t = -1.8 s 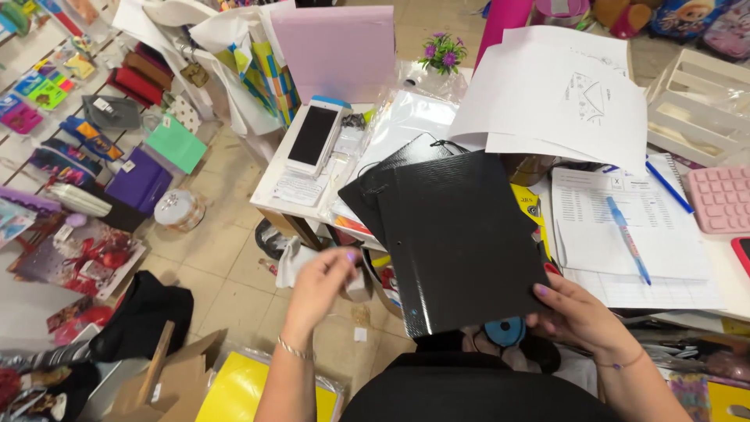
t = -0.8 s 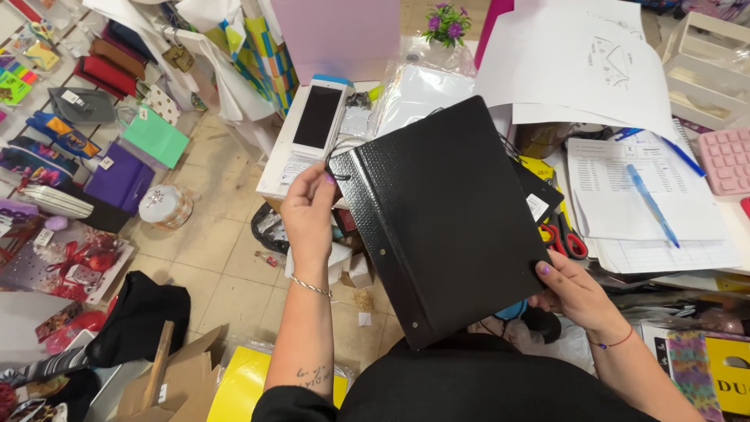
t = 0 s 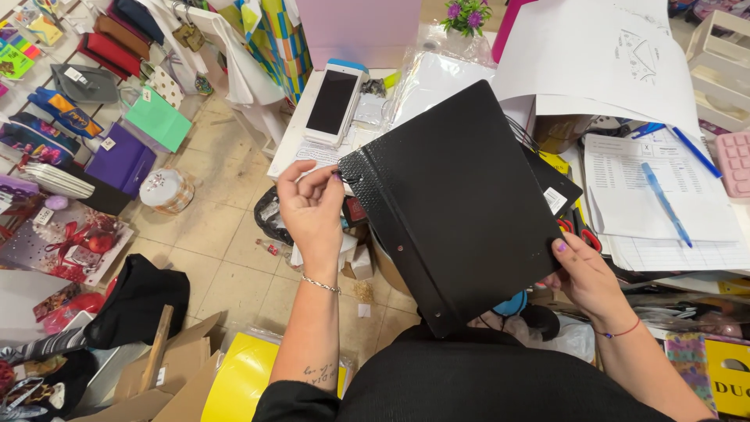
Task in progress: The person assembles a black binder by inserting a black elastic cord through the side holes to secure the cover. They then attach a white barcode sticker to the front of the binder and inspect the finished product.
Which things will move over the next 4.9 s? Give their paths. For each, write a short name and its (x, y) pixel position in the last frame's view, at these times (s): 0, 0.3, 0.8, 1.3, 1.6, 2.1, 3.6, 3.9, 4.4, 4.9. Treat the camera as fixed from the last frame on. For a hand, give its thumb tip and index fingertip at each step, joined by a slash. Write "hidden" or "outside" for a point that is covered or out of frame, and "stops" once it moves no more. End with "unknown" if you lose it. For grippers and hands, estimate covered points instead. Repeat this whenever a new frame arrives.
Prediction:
black binder cover: (451, 209) (455, 224) (467, 234) (516, 277) (518, 277) (539, 269) outside outside outside outside
black elastic cord: (347, 177) (360, 184) (377, 190) (431, 194) (454, 197) (503, 190) (726, 222) outside (747, 177) (687, 201)
left hand: (335, 178)/(312, 167) (349, 194)/(326, 186) (367, 199)/(349, 196) (416, 201)/(400, 198) (434, 212)/(419, 203) (474, 238)/(459, 206) (676, 245)/(680, 188) (731, 242)/(728, 189) (718, 208)/(724, 203) (643, 220)/(643, 235)
right hand: (556, 242)/(541, 253) (553, 236)/(538, 243) (541, 256)/(542, 243) (443, 210)/(441, 179) (477, 189)/(471, 180) (553, 153)/(516, 174) outside outside outside/(739, 162) (735, 179)/(726, 156)

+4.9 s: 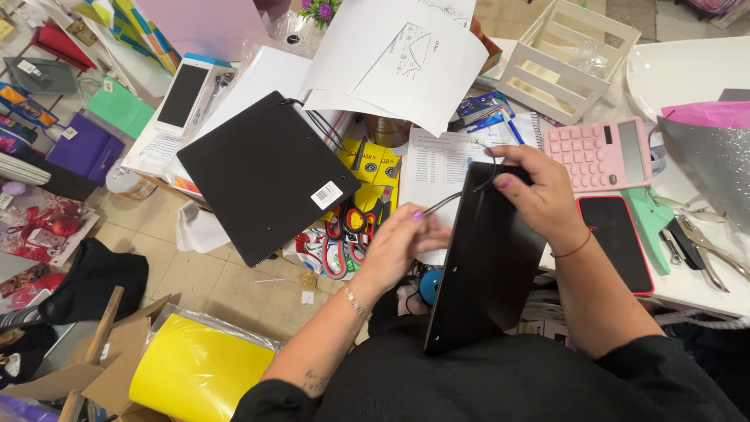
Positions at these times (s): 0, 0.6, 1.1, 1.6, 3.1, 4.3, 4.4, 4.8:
black binder cover: (487, 258) (497, 225) (499, 213) (481, 212) stops
black elastic cord: (459, 196) (303, 282) (275, 338) (274, 323) (399, 292) (429, 254) (429, 253) (366, 269)
left hand: (416, 214)/(422, 229) (274, 287)/(284, 304) (254, 318)/(266, 334) (266, 330)/(284, 328) (371, 300)/(381, 287) (338, 284)/(355, 285) (340, 286)/(352, 288) (358, 264)/(362, 275)
right hand: (491, 173)/(492, 149) (489, 139)/(489, 139) (464, 135)/(471, 126) (441, 240)/(433, 233) (421, 290)/(418, 273) (531, 210)/(538, 210) (535, 210)/(545, 209) (510, 205)/(503, 194)

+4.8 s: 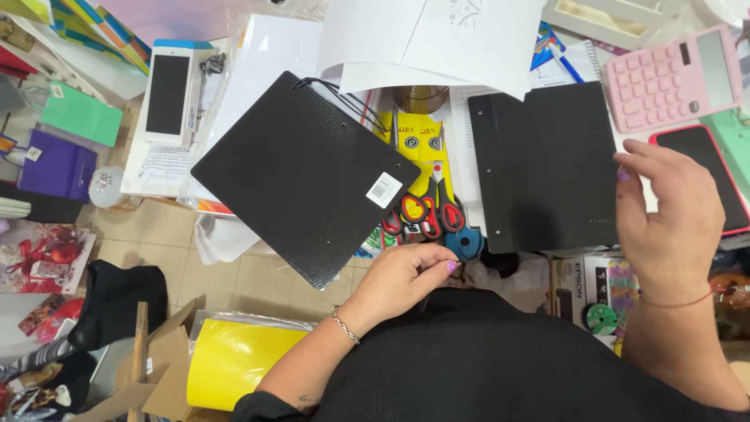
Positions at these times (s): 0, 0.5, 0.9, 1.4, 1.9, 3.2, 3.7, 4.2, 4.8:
black binder cover: (545, 169) (545, 169) (545, 169) (545, 169) (545, 169) (537, 181) stops
black elastic cord: (459, 267) (524, 251) (563, 215) (560, 224) (568, 201) (555, 182) (541, 185) (543, 183) (553, 190)
left hand: (451, 264)/(454, 273) (522, 266)/(521, 256) (485, 266)/(498, 262) (446, 251)/(450, 244) (521, 259)/(525, 255) (485, 262)/(488, 248) (496, 263)/(497, 242) (499, 266)/(499, 260) (483, 243)/(491, 243)
right hand: (627, 170)/(616, 159) (536, 247)/(527, 239) (661, 142)/(647, 143) (638, 164)/(627, 147) (533, 256)/(523, 251) (520, 256)/(537, 255) (511, 257)/(531, 256) (515, 252)/(519, 247) (525, 254)/(529, 247)

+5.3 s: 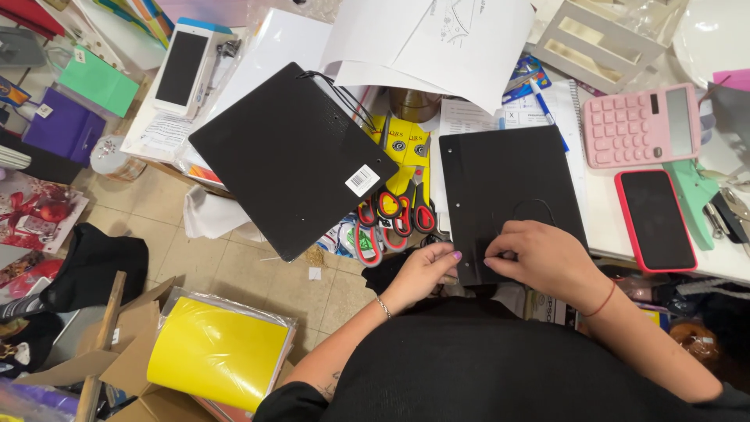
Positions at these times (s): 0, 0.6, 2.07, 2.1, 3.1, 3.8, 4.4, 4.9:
black binder cover: (512, 203) (514, 202) (511, 213) (512, 213) (571, 237) (632, 215) (567, 189) (517, 199)
black elastic cord: (533, 203) (518, 202) (480, 221) (482, 221) (551, 250) (699, 196) (667, 200) (577, 210)
left hand: (458, 255)/(461, 253) (456, 273)/(464, 258) (463, 261)/(458, 262) (464, 262)/(459, 262) (484, 282)/(477, 277) (491, 261)/(500, 237) (462, 233)/(496, 223) (482, 263)/(484, 248)
right hand: (490, 261)/(494, 258) (481, 264)/(487, 260) (486, 149)/(490, 145) (486, 150)/(489, 145) (573, 172)/(582, 144) (717, 254)/(711, 213) (675, 178)/(674, 174) (582, 196)/(577, 192)

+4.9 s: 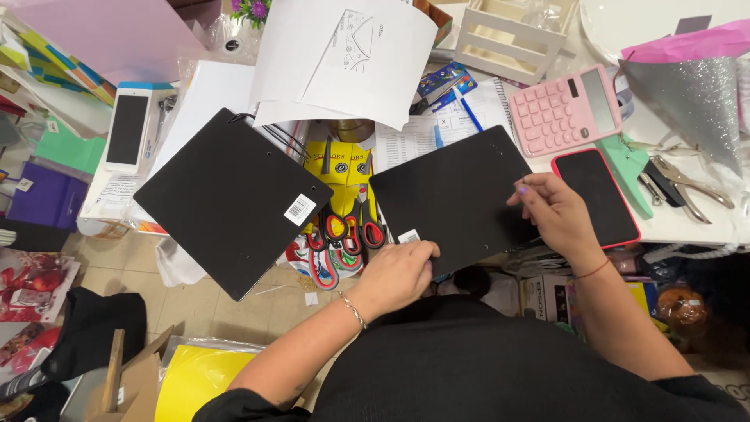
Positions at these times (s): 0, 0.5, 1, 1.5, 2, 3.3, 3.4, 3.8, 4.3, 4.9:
black binder cover: (455, 202) (464, 185) (462, 187) (462, 189) (461, 187) (457, 186) stops
black elastic cord: (519, 202) (485, 208) (481, 211) (503, 199) (498, 205) (507, 223) (504, 225) (458, 223) (461, 229) (459, 230)
left hand: (436, 268)/(437, 253) (423, 245)/(434, 238) (426, 248)/(435, 229) (412, 267)/(404, 243) (420, 247)/(421, 246) (426, 237)/(423, 229) (433, 236)/(430, 230) (441, 235)/(441, 228) (447, 234)/(450, 228) (443, 227)/(447, 227)
right hand: (520, 187)/(516, 184) (490, 210)/(489, 205) (495, 211)/(491, 199) (527, 213)/(534, 200) (539, 219)/(537, 212) (513, 222)/(512, 216) (508, 224)/(508, 218) (486, 225)/(483, 216) (471, 230)/(473, 227) (473, 230)/(473, 225)

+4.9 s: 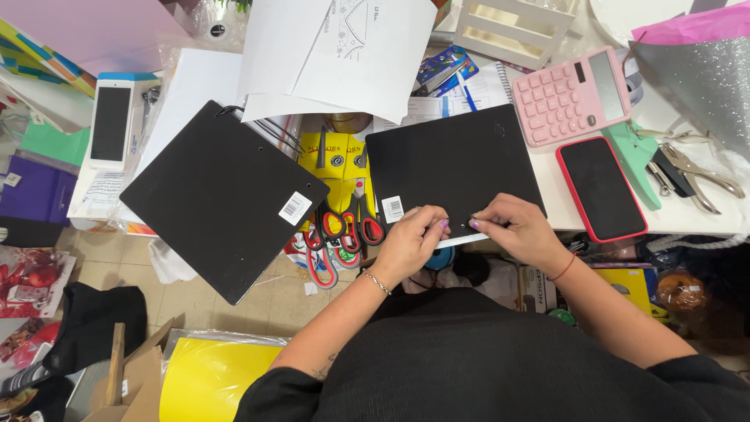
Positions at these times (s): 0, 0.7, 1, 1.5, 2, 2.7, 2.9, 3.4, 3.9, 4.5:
black elastic cord: (459, 224) (465, 218) (460, 216) (457, 214) (456, 212) (462, 210) (462, 210) (463, 212) (493, 205) (455, 215)
left hand: (444, 222)/(447, 222) (451, 224)/(459, 221) (445, 221)/(450, 215) (445, 211)/(450, 212) (448, 209)/(454, 208) (452, 216)/(461, 211) (456, 219)/(460, 209) (456, 217)/(459, 214) (456, 220)/(464, 213) (452, 221)/(450, 219)
right hand: (474, 224)/(474, 218) (466, 229)/(465, 225) (470, 222)/(467, 217) (467, 215)/(462, 218) (460, 219)/(457, 223) (461, 218)/(459, 215) (462, 218)/(462, 211) (464, 221)/(463, 215) (460, 227)/(460, 222) (457, 216)/(461, 211)

